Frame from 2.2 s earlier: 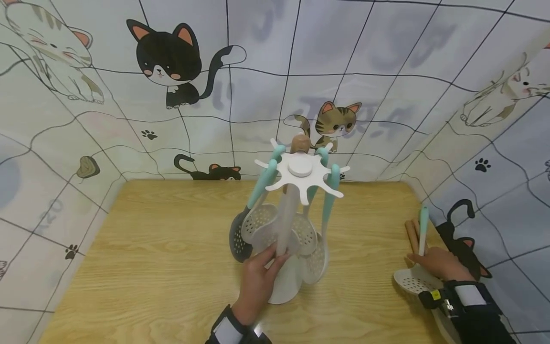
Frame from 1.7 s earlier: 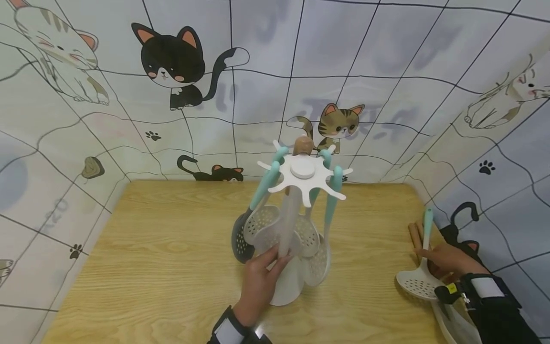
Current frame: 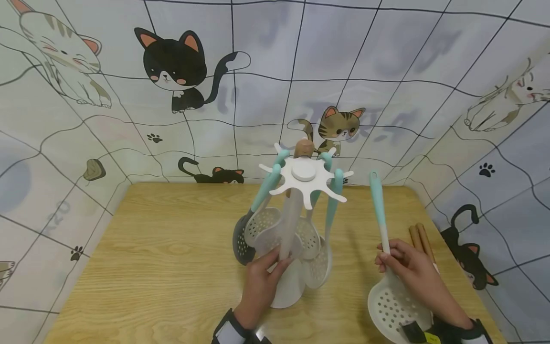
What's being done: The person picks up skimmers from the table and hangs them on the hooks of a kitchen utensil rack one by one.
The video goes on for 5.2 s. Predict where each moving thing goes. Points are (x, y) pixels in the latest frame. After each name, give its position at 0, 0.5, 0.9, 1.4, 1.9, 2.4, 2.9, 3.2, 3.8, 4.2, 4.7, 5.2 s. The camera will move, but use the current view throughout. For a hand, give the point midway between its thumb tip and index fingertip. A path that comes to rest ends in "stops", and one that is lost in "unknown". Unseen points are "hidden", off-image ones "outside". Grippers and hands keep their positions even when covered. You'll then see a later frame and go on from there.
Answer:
white skimmer with teal handle: (388, 258) (361, 261) (358, 266) (355, 266) (351, 264) (343, 258) (336, 256) (332, 255) (323, 252) (322, 251) stops
right hand: (383, 251) (359, 258) (355, 271) (351, 275) (346, 272) (339, 267) (334, 266) (329, 264) (317, 263) (314, 269) (329, 277) (349, 275)

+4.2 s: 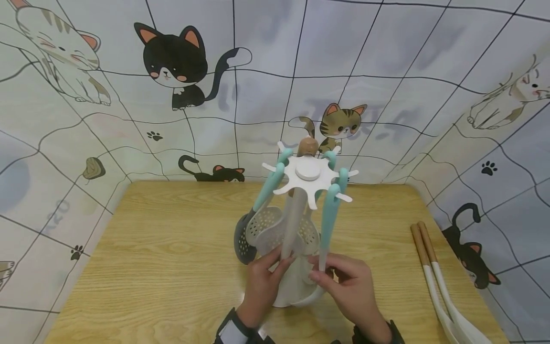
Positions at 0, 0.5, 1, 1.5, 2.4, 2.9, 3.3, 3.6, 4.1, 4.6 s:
white skimmer with wooden handle: (441, 279) (441, 279) (441, 279) (441, 279) (441, 279) (441, 279) (435, 273) (433, 270) (438, 270) (444, 265)
right hand: (316, 268) (331, 276) (351, 274) (367, 270) (407, 262) (443, 272) unknown

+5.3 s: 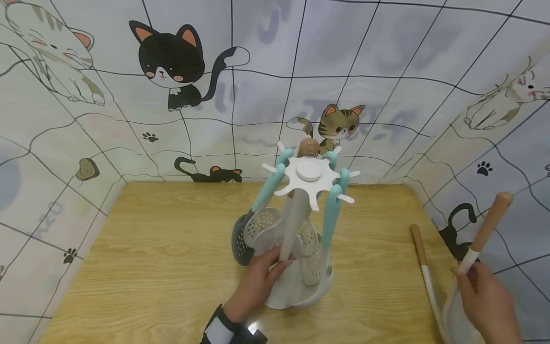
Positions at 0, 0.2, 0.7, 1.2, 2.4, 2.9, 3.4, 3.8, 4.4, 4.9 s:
white skimmer with wooden handle: (465, 267) (464, 264) (457, 258) (425, 260) (392, 269) (378, 270) (378, 276) (367, 280) (361, 286) (350, 281)
right hand: (466, 268) (464, 263) (446, 259) (415, 261) (378, 266) (368, 266) (364, 273) (352, 277) (345, 283) (337, 281)

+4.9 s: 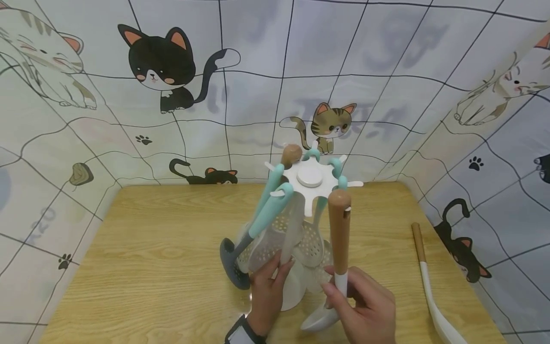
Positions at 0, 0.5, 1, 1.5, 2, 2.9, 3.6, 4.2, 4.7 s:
white skimmer with wooden handle: (340, 278) (334, 275) (323, 272) (326, 267) (333, 266) stops
right hand: (329, 278) (323, 277) (314, 272) (310, 275) (323, 284) (370, 278) (417, 257) unknown

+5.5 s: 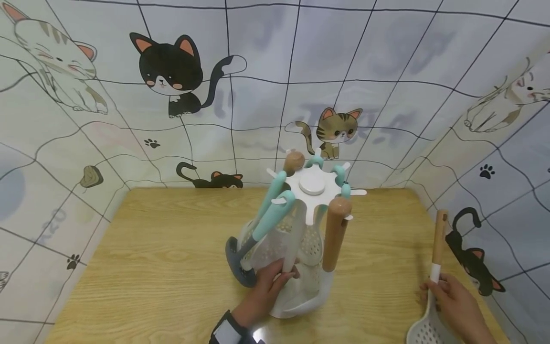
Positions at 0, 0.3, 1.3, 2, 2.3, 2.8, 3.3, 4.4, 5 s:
white skimmer with wooden handle: (433, 281) (433, 276) (425, 277) (404, 278) (407, 277) (396, 273) (380, 285) (361, 292) (349, 292)
right hand: (433, 277) (428, 272) (403, 274) (385, 278) (385, 278) (381, 284) (362, 290) (350, 292) (342, 292)

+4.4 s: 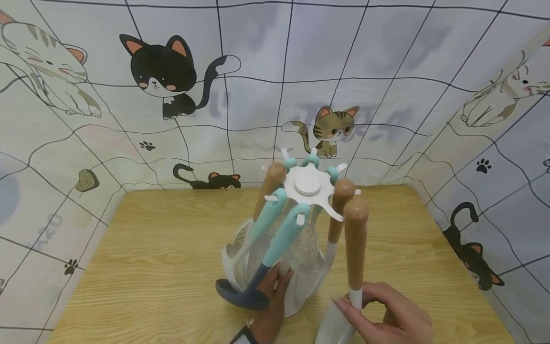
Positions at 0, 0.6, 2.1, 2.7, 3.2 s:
white skimmer with wooden handle: (355, 296) (347, 295) (328, 286) (324, 279) (321, 277)
right hand: (349, 291) (341, 292) (317, 290) (312, 278) (310, 276)

